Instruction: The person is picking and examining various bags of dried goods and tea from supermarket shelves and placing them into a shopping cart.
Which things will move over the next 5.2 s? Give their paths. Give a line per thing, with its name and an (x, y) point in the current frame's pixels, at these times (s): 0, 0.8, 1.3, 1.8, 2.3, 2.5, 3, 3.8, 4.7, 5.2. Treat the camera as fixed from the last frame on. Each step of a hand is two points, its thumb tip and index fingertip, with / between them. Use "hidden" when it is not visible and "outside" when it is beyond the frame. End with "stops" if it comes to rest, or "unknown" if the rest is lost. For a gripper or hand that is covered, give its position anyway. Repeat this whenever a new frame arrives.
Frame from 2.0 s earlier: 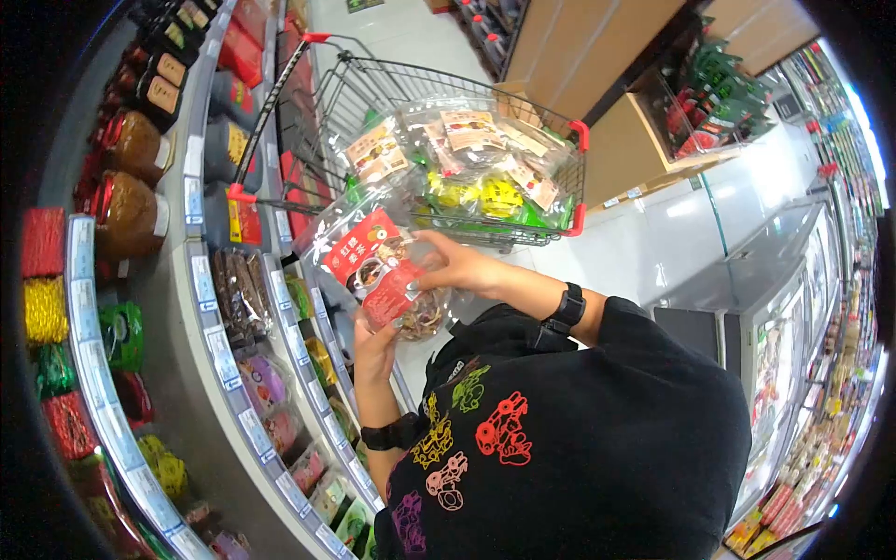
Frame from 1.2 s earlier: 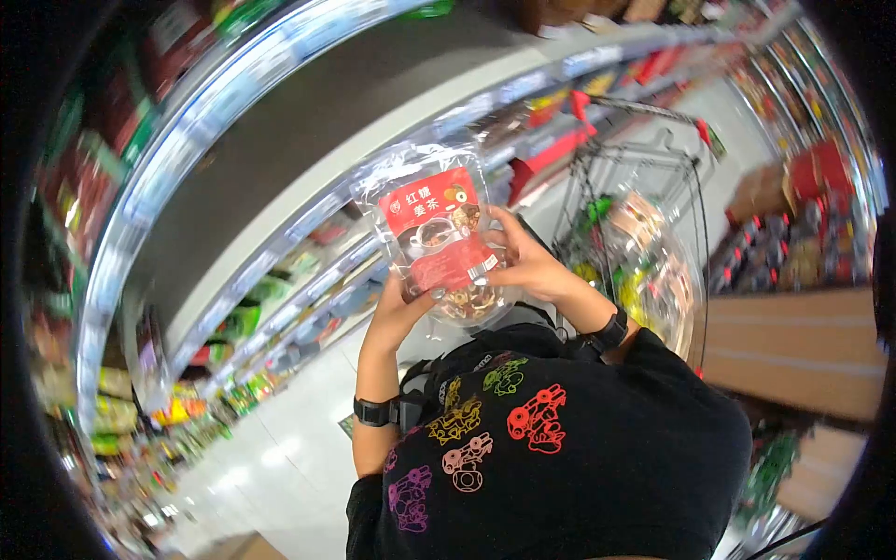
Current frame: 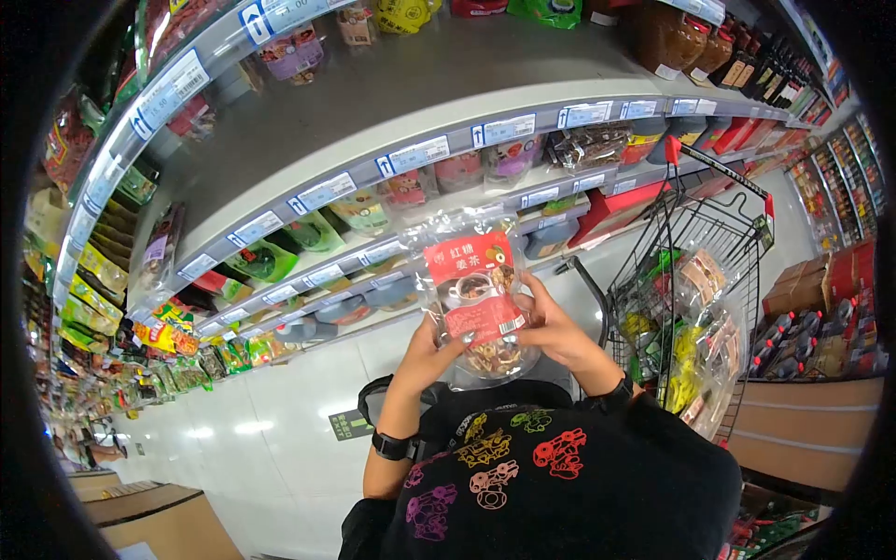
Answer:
red-labeled ginger tea pouch: (475, 293) (508, 273) (419, 292) (355, 342) (410, 377) (439, 401) (443, 553) outside (339, 360) (183, 261)
left hand: (466, 341)/(454, 300) (506, 319)/(495, 289) (433, 338)/(424, 311) (345, 394)/(347, 365) (428, 438)/(405, 394) (455, 465)/(423, 419) outside outside (354, 446)/(334, 409) (132, 312)/(134, 305)
right hand: (517, 338)/(518, 271) (552, 317)/(546, 251) (472, 323)/(453, 256) (390, 403)/(397, 325) (465, 411)/(449, 341) (499, 440)/(477, 368) outside/(485, 525) outside (399, 397)/(384, 339) (186, 296)/(200, 251)

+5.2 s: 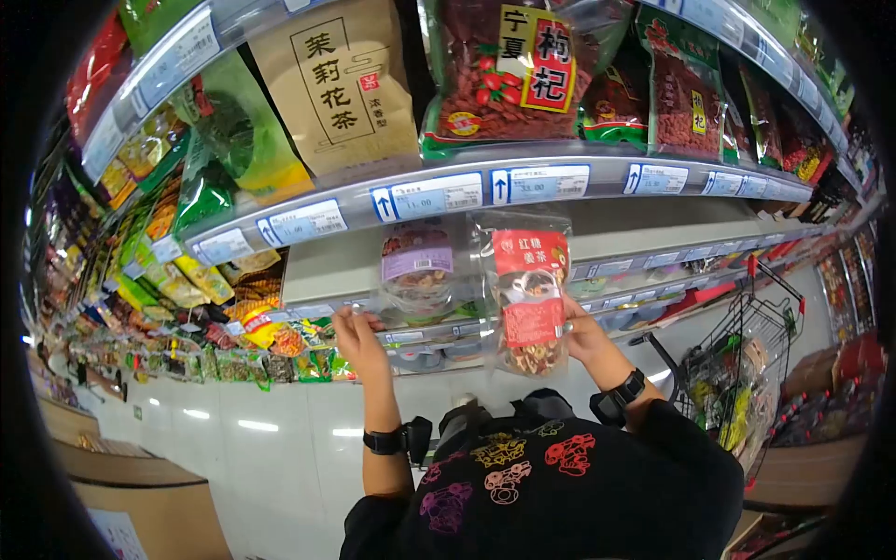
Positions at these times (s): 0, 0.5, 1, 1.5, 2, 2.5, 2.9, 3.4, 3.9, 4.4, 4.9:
red-labeled ginger tea pouch: (528, 290) (484, 263) (591, 259) (706, 266) (713, 295) (674, 367) (523, 489) (475, 505) (509, 348) (474, 223) hidden
purple-labeled tea pouch: (417, 260) (417, 265) (514, 249) (636, 233) stops
left hand: (357, 313)/(359, 306) (384, 294)/(386, 306) (474, 277)/(472, 289) (617, 244)/(619, 253) (674, 302)/(670, 281) (640, 416)/(634, 419) (490, 517)/(488, 525) (455, 526)/(456, 529) (493, 412)/(479, 393) (436, 240)/(432, 223) (390, 175)/(391, 171)
right hand: (566, 326)/(536, 285) (519, 277)/(494, 257) (625, 283)/(588, 268) (722, 301)/(706, 276) (730, 331)/(717, 300) (693, 405)/(684, 359) (562, 503)/(543, 480) (497, 510)/(479, 501) (535, 374)/(537, 348) (489, 195)/(489, 181) (503, 189)/(508, 174)

